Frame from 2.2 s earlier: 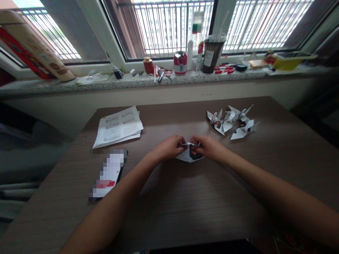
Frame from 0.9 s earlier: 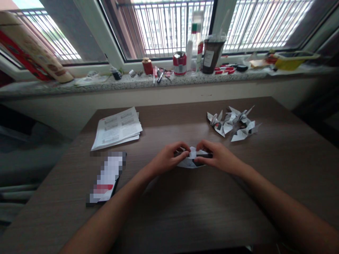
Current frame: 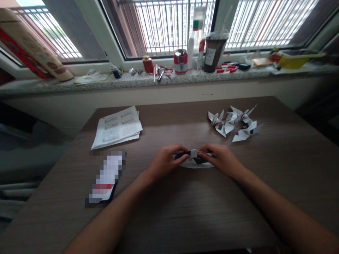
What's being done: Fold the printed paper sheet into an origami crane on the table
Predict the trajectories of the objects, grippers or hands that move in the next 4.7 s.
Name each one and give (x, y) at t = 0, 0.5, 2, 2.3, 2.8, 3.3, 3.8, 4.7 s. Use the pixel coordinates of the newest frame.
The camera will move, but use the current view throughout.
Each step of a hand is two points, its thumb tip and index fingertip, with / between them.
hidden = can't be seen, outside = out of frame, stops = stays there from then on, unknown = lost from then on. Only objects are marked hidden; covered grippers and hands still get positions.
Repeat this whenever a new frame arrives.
partly folded printed paper: (194, 159) (196, 164) (199, 171) (200, 168) stops
left hand: (188, 156)/(189, 155) (190, 158)/(191, 158) (186, 153)/(190, 151) (185, 149)/(188, 147) (182, 144)/(181, 141) (184, 144)/(183, 142) (184, 146)/(183, 143) (187, 152)/(186, 152)
right hand: (199, 154)/(198, 155) (196, 156)/(196, 157) (195, 160)/(192, 161) (196, 159)/(195, 162) (196, 157)/(194, 157) (196, 157)/(194, 158) (196, 158)/(194, 158) (197, 160)/(195, 161)

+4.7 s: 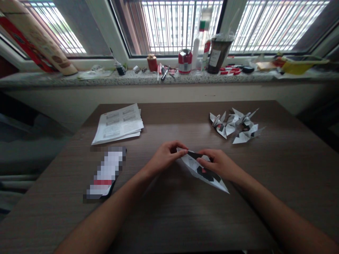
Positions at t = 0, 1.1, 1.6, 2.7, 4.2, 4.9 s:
partly folded printed paper: (201, 169) (201, 164) (196, 166) (195, 160) (192, 151) (192, 157)
left hand: (188, 151)/(187, 152) (187, 153)/(188, 154) (188, 158)/(189, 158) (190, 155)/(187, 157) (186, 147)/(178, 134) (187, 157)/(189, 154)
right hand: (197, 160)/(195, 161) (200, 157)/(197, 157) (202, 159)/(202, 160) (208, 143)/(208, 143) (198, 152)/(191, 144) (196, 158)/(190, 150)

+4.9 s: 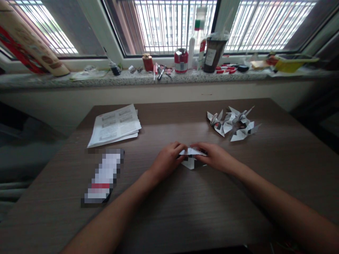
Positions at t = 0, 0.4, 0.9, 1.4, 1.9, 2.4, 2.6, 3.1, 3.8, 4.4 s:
left hand: (186, 156)/(188, 153) (188, 159)/(187, 155) (190, 154)/(192, 156) (189, 150)/(186, 153) (188, 148)/(185, 153) (190, 150)/(188, 153) (189, 148)/(187, 153) (191, 151)/(189, 153) (190, 159)/(187, 152) (184, 152)/(184, 154)
right hand: (194, 157)/(188, 149) (196, 155)/(191, 146) (195, 161)/(189, 150) (202, 150)/(200, 145) (202, 149)/(201, 147) (203, 148)/(202, 149) (204, 148)/(202, 149) (204, 149)/(202, 150) (199, 154)/(197, 151) (192, 152)/(194, 153)

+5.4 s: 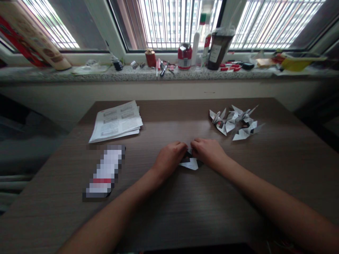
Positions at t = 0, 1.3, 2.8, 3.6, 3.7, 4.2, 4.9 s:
partly folded printed paper: (190, 159) (195, 158) (193, 161) (196, 157) (196, 157) (196, 156) (190, 161)
left hand: (186, 150)/(186, 153) (191, 161)/(193, 157) (191, 152)/(190, 155) (194, 151)/(193, 152) (194, 150)/(193, 152) (195, 151)/(194, 152) (192, 149)/(191, 155)
right hand: (194, 149)/(194, 149) (203, 156)/(199, 154) (204, 153)/(201, 148) (209, 146)/(209, 145) (209, 146)/(209, 146) (205, 151)/(204, 152) (199, 161)/(196, 153)

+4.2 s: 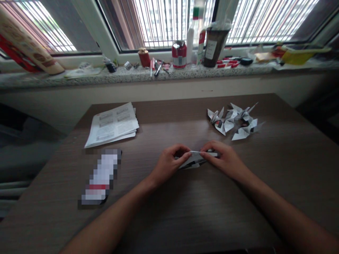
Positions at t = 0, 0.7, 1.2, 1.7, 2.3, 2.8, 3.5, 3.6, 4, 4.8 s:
partly folded printed paper: (193, 159) (188, 164) (191, 162) (190, 162) (191, 161) (191, 161) (192, 160) (192, 160) (193, 161) (196, 161)
left hand: (192, 153)/(192, 155) (190, 151)/(189, 157) (187, 157)/(188, 157) (186, 154)/(186, 158) (187, 152)/(186, 157) (186, 152)/(187, 156) (186, 152)/(186, 155) (186, 152)/(186, 155) (187, 156)/(191, 154) (194, 165)/(193, 158)
right hand: (202, 154)/(202, 154) (197, 164)/(193, 155) (198, 156)/(197, 155) (193, 151)/(194, 153) (193, 150)/(194, 151) (193, 150)/(193, 149) (196, 151)/(194, 151) (196, 151)/(194, 151) (198, 152)/(193, 152) (200, 154)/(195, 153)

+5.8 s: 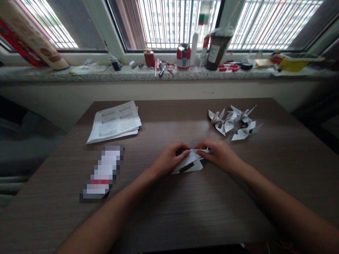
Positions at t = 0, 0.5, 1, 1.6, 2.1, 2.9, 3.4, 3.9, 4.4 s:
partly folded printed paper: (191, 161) (192, 160) (192, 160) (193, 163) (195, 160) (198, 153) (196, 160) (196, 158) (194, 155)
left hand: (190, 152)/(191, 152) (191, 151)/(192, 152) (193, 150)/(191, 154) (194, 153)/(192, 156) (193, 154)/(192, 157) (187, 143)/(186, 141) (181, 138)/(185, 142) (186, 144)/(187, 139) (187, 147)/(186, 150)
right hand: (198, 152)/(196, 152) (198, 152)/(198, 155) (198, 153)/(198, 155) (198, 156)/(199, 158) (199, 153)/(200, 156) (203, 145)/(202, 150) (199, 153)/(198, 159) (199, 153)/(200, 160) (202, 152)/(200, 153)

